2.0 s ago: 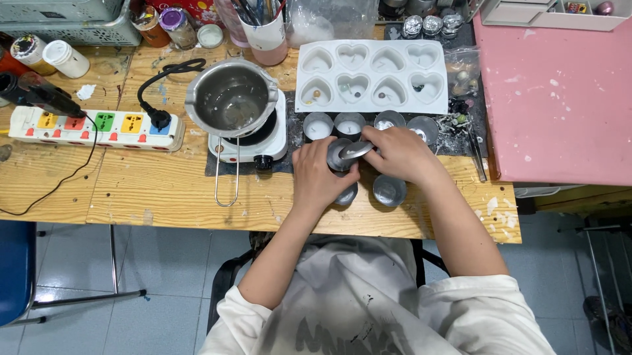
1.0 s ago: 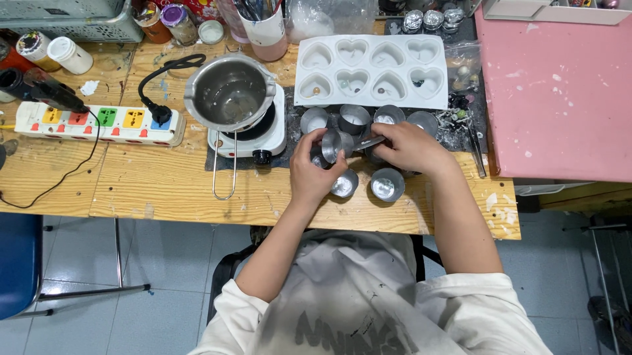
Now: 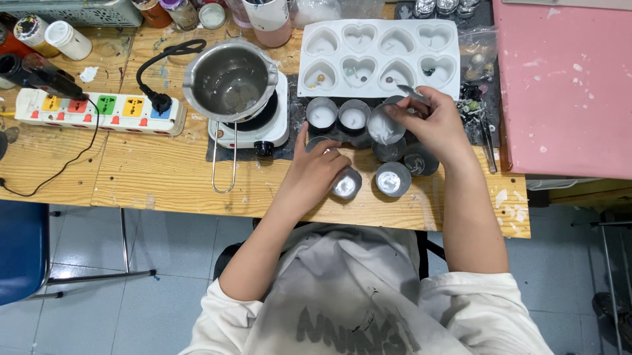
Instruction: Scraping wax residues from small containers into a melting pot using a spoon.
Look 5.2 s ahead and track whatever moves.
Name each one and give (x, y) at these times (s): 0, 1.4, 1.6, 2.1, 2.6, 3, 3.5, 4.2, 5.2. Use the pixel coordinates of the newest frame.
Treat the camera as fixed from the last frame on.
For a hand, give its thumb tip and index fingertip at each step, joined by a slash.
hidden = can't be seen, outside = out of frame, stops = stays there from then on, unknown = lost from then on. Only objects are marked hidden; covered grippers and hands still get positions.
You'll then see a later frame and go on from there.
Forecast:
metal spoon: (413, 95) (419, 92) (425, 81) (380, 132) (382, 131) (385, 130) (394, 116) (390, 81) (274, 38)
small metal wax cup: (386, 125) (385, 117) (369, 110) (368, 114) (369, 119) (370, 116) (369, 111) (357, 99) (357, 96)
left hand: (345, 173)/(345, 164) (390, 144)/(394, 92) (381, 135)/(373, 90) (372, 140)/(368, 94) (372, 140)/(367, 97) (376, 138)/(368, 95) (378, 134)/(364, 89) (379, 116)/(352, 82) (379, 110)/(353, 74)
right hand: (390, 112)/(401, 106) (398, 109)/(410, 101) (407, 102)/(417, 96) (383, 142)/(377, 122) (376, 141)/(375, 124) (379, 140)/(375, 125) (379, 130)/(385, 120) (365, 107)/(370, 94) (285, 56)/(280, 43)

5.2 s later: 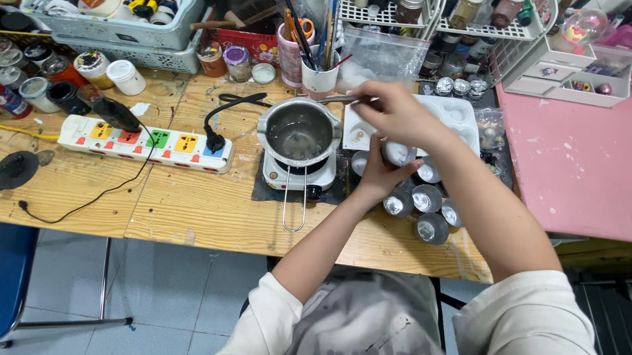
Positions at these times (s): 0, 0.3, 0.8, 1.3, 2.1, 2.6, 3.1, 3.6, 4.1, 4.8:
metal spoon: (346, 99) (422, 129) (419, 158) (408, 166) (403, 176) (404, 176) (430, 184) (436, 193) (384, 125) (335, 114)
small metal wax cup: (398, 151) (399, 149) (404, 157) (401, 164) (397, 173) (398, 171) (407, 173) (410, 170) (403, 166) hidden
left hand: (419, 165)/(395, 132) (411, 164)/(396, 133) (390, 147)/(407, 139) (381, 144)/(402, 149) (386, 146)/(405, 162) (387, 146)/(402, 163) (398, 151)/(410, 162) (395, 147)/(413, 156) (383, 145)/(400, 156) (396, 148)/(404, 162)
right hand: (354, 113)/(350, 103) (433, 141)/(429, 137) (445, 171)/(447, 168) (426, 188)/(428, 180) (425, 195)/(422, 187) (418, 203)/(422, 190) (412, 183)/(423, 200) (412, 182)/(424, 202) (392, 134)/(399, 155) (335, 135)/(365, 122)

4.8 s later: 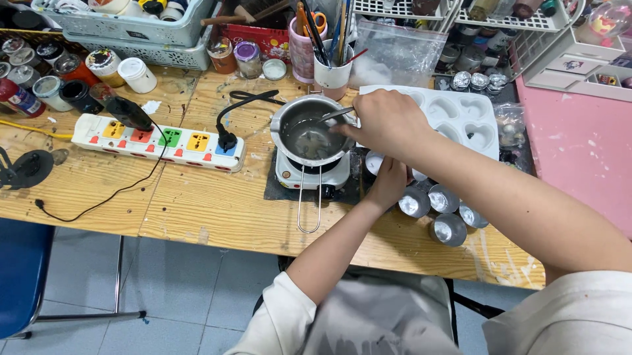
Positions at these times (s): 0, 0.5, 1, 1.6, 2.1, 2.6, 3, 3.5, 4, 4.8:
metal spoon: (338, 113) (342, 112) (363, 103) (425, 157) (417, 155) (417, 157) (410, 160) (411, 166) (414, 173) (411, 182)
small metal wax cup: hidden hidden (409, 162) (412, 160) (408, 161) (412, 155) (405, 166) (407, 171) (413, 172) (409, 180)
left hand: (400, 148)/(409, 161) (395, 144)/(409, 159) (392, 141)/(415, 148) (391, 145)/(414, 142) (386, 153)/(407, 142) (393, 152)/(414, 140) (384, 145)/(413, 153) (394, 147)/(416, 163) (411, 160)/(414, 155) (406, 160)/(413, 176)
right hand: (337, 135)/(369, 121) (336, 128)/(370, 120) (366, 113)/(383, 107) (449, 173)/(454, 166) (441, 173)/(440, 163) (435, 169)/(435, 162) (435, 174)/(436, 170) (435, 187)/(436, 179) (437, 196)/(435, 185) (435, 201)/(434, 190)

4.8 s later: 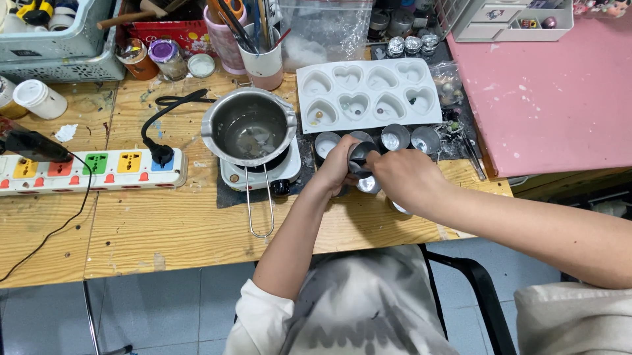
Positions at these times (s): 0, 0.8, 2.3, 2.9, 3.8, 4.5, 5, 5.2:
metal spoon: (361, 161) (396, 177) (270, 112) (283, 101) (377, 130) (372, 134) (370, 146) (368, 144)
small metal wax cup: (361, 158) (366, 157) hidden hidden (357, 147) (350, 140) stops
left hand: (354, 138)/(365, 153) (359, 141)/(369, 144) (350, 133)/(357, 148) (348, 130)/(362, 147) (335, 133)/(361, 133) (320, 123)/(354, 125) (328, 138)/(356, 124) (320, 131)/(352, 126)
right hand: (387, 176)/(384, 165) (369, 169)/(383, 184) (272, 120)/(300, 110) (285, 121)/(313, 97) (401, 143)/(407, 140) (389, 144)/(399, 142) (402, 161)/(398, 153) (402, 158)/(398, 149)

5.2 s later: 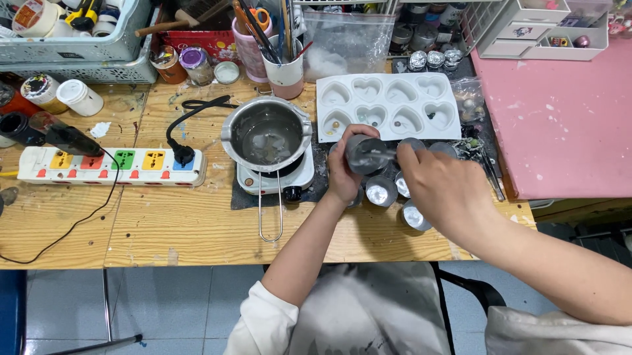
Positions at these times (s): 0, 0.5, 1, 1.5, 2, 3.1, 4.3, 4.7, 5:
metal spoon: (385, 155) (375, 149) (368, 155) (369, 154) (372, 171) (419, 198) (300, 106) (300, 112) (303, 106)
small metal wax cup: (366, 154) (365, 150) (364, 154) (366, 158) (373, 167) (377, 165) hidden hidden hidden
left hand: (337, 139)/(370, 136) (337, 135)/(368, 133) (338, 142)/(369, 139) (352, 134)/(375, 151) (370, 147)/(379, 168) (364, 153)/(377, 150) (371, 157)/(368, 142) (367, 143)/(371, 158) (371, 148)/(375, 154)
right hand: (418, 171)/(415, 162) (404, 167)/(404, 164) (394, 169)/(396, 170) (393, 172)/(392, 163) (401, 189)/(399, 177) (383, 178)/(393, 184) (300, 116)/(333, 112) (296, 121)/(332, 112) (302, 120)/(331, 104)

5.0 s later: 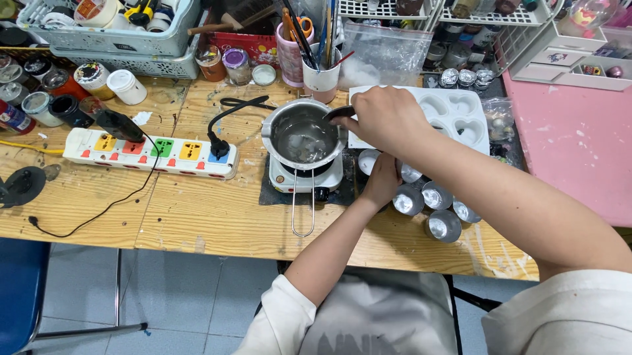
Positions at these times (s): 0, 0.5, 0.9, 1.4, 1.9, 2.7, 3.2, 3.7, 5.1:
metal spoon: (340, 112) (414, 130) (413, 156) (410, 161) (414, 163) (419, 159) (416, 162) (414, 170) (351, 104)
left hand: (397, 159)/(400, 165) (384, 142)/(410, 151) (379, 146)/(405, 149) (384, 150)/(402, 160) (390, 150)/(408, 160) (398, 145)/(412, 160) (398, 148)/(418, 164) (402, 151)/(417, 167) (397, 142)/(411, 158)
right hand: (338, 125)/(367, 112) (433, 138)/(440, 131) (442, 173)/(443, 170) (432, 175)/(432, 174) (437, 175)/(438, 174) (430, 168)/(441, 170) (423, 170)/(442, 177) (419, 181)/(433, 184) (364, 108)/(374, 114)

